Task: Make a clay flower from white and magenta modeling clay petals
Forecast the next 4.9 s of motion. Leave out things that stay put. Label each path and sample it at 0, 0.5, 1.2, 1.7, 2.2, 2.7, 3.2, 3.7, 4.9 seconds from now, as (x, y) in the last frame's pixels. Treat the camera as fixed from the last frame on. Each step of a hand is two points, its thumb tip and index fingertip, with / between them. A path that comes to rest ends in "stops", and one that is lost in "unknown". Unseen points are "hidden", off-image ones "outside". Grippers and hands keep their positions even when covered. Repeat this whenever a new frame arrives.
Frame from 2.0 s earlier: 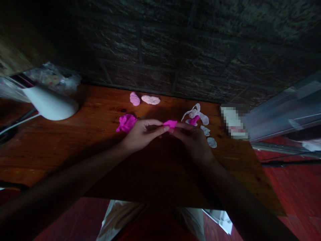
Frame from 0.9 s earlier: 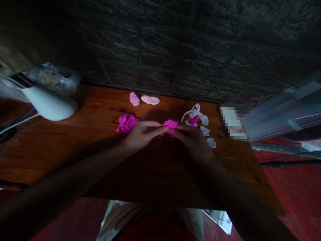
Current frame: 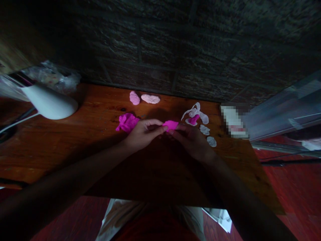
right hand: (168, 131)/(164, 132) (169, 128)/(167, 133) (170, 129)/(166, 132) (167, 133)/(164, 134) (167, 132)/(164, 130) (168, 128)/(165, 127) (169, 127)/(166, 127) (171, 125)/(169, 123) (169, 129)/(166, 129)

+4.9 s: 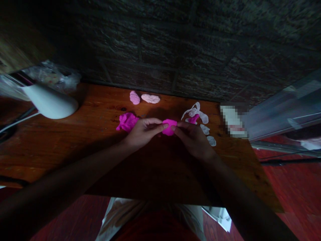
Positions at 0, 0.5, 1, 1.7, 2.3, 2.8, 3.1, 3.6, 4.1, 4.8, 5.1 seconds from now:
right hand: (170, 128)/(166, 128) (169, 129)/(166, 128) (168, 130)/(164, 130) (168, 130)/(166, 132) (165, 134)/(166, 138) (163, 140)/(166, 143) (164, 139)/(165, 141) (173, 127)/(170, 130) (174, 126)/(170, 126) (170, 127)/(168, 129) (167, 133)/(163, 128)

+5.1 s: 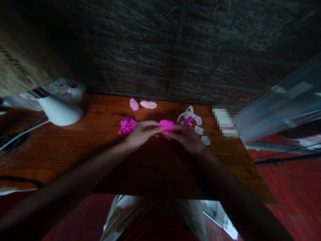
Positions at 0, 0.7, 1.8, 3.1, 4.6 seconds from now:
right hand: (163, 133)/(160, 130) (167, 129)/(165, 125) (169, 128)/(168, 123) (165, 132)/(166, 124) (168, 129)/(163, 127)

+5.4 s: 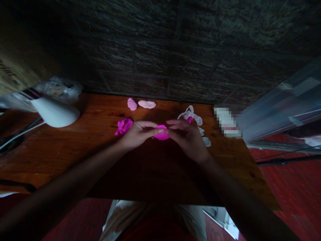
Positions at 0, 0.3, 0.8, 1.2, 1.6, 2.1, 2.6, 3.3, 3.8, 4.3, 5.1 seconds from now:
magenta clay flower piece: (161, 133) (161, 133) (163, 130) (149, 129) (111, 129) (121, 134) (120, 128) (139, 125) (158, 126) (153, 129) (153, 131)
small magenta clay petal: hidden hidden hidden hidden hidden (122, 122) (127, 114) (140, 118) hidden hidden hidden
left hand: (163, 132)/(165, 130) (164, 132)/(163, 132) (163, 132)/(161, 131) (145, 129)/(145, 128) (108, 128)/(110, 128) (119, 133)/(121, 133) (117, 128)/(119, 126) (140, 124)/(143, 123) (159, 128)/(162, 124) (156, 124)/(158, 126) (156, 125)/(157, 125)
right hand: (165, 132)/(165, 123) (165, 131)/(165, 124) (167, 130)/(168, 123) (162, 128)/(160, 125) (125, 126)/(118, 126) (124, 128)/(121, 129) (128, 112)/(130, 114) (147, 124)/(144, 120) (157, 122)/(161, 113) (153, 128)/(154, 122) (153, 126)/(150, 126)

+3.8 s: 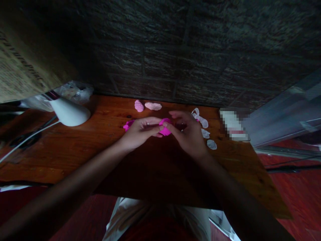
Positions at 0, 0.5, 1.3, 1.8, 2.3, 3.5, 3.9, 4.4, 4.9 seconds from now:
magenta clay flower piece: (165, 127) (160, 130) (160, 132) (158, 132) (158, 129) (158, 132) (160, 132) (157, 128) (158, 129)
left hand: (166, 129)/(169, 125) (163, 126)/(165, 127) (163, 126)/(164, 126) (163, 127)/(162, 128) (163, 128)/(164, 128) (162, 126)/(164, 128) (163, 128)/(164, 131) (161, 125)/(161, 124) (161, 127)/(161, 127)
right hand: (165, 123)/(168, 115) (160, 129)/(161, 123) (161, 127)/(157, 127) (160, 128)/(161, 122) (160, 128)/(162, 122) (162, 128)/(159, 126) (163, 127)/(161, 126) (161, 131)/(158, 127) (161, 130)/(160, 127)

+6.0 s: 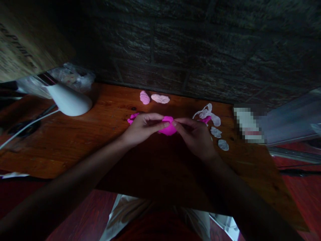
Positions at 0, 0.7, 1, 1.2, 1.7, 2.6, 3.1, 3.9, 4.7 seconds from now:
left hand: (171, 126)/(170, 124) (172, 127)/(170, 125) (170, 127)/(170, 126) (169, 126)/(170, 127) (168, 128)/(168, 130) (170, 129)/(169, 129) (171, 128)/(169, 129) (169, 128)/(168, 125) (169, 128)/(170, 124)
right hand: (172, 124)/(168, 122) (170, 125)/(165, 124) (168, 127)/(165, 127) (169, 126)/(166, 126) (168, 129)/(165, 128) (170, 128)/(167, 124) (170, 127)/(167, 125) (168, 128)/(167, 131) (170, 126)/(167, 124)

